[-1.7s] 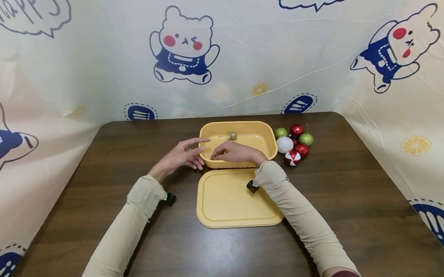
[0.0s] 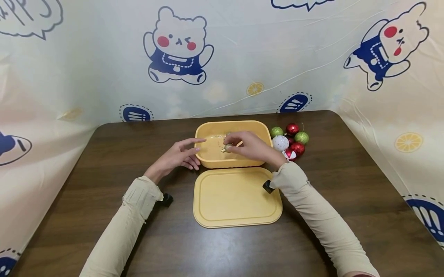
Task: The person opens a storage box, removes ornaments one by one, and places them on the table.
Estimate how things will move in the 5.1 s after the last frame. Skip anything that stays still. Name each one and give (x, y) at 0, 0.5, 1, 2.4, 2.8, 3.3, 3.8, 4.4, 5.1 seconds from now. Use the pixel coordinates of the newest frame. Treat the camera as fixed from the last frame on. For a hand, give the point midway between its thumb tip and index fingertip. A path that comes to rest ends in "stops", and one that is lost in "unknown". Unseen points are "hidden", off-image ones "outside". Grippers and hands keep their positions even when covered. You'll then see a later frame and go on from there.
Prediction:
small gold glitter ball ornament: (228, 148) (238, 146) (252, 140) (286, 133) (287, 134) hidden hidden hidden hidden
small gold glitter ball ornament: (229, 136) (229, 136) (229, 136) (229, 136) (229, 136) (229, 136) (229, 136) (229, 136) (227, 147)
right hand: (219, 148) (230, 146) (245, 140) (280, 132) (280, 132) (278, 128) (259, 126) (228, 133) (225, 146)

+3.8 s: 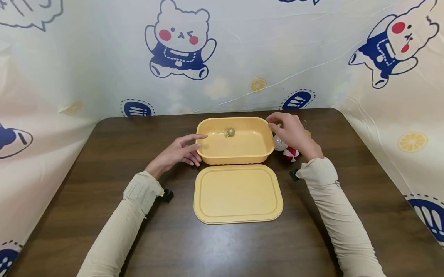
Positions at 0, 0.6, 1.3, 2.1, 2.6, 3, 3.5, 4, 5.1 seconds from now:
small gold glitter ball ornament: (230, 132) (230, 132) (229, 144) (231, 145) (232, 141) (234, 135) (247, 130) (254, 129) (290, 125)
right hand: (262, 123) (230, 130) (226, 143) (221, 145) (222, 142) (225, 136) (238, 130) (246, 131) (284, 124)

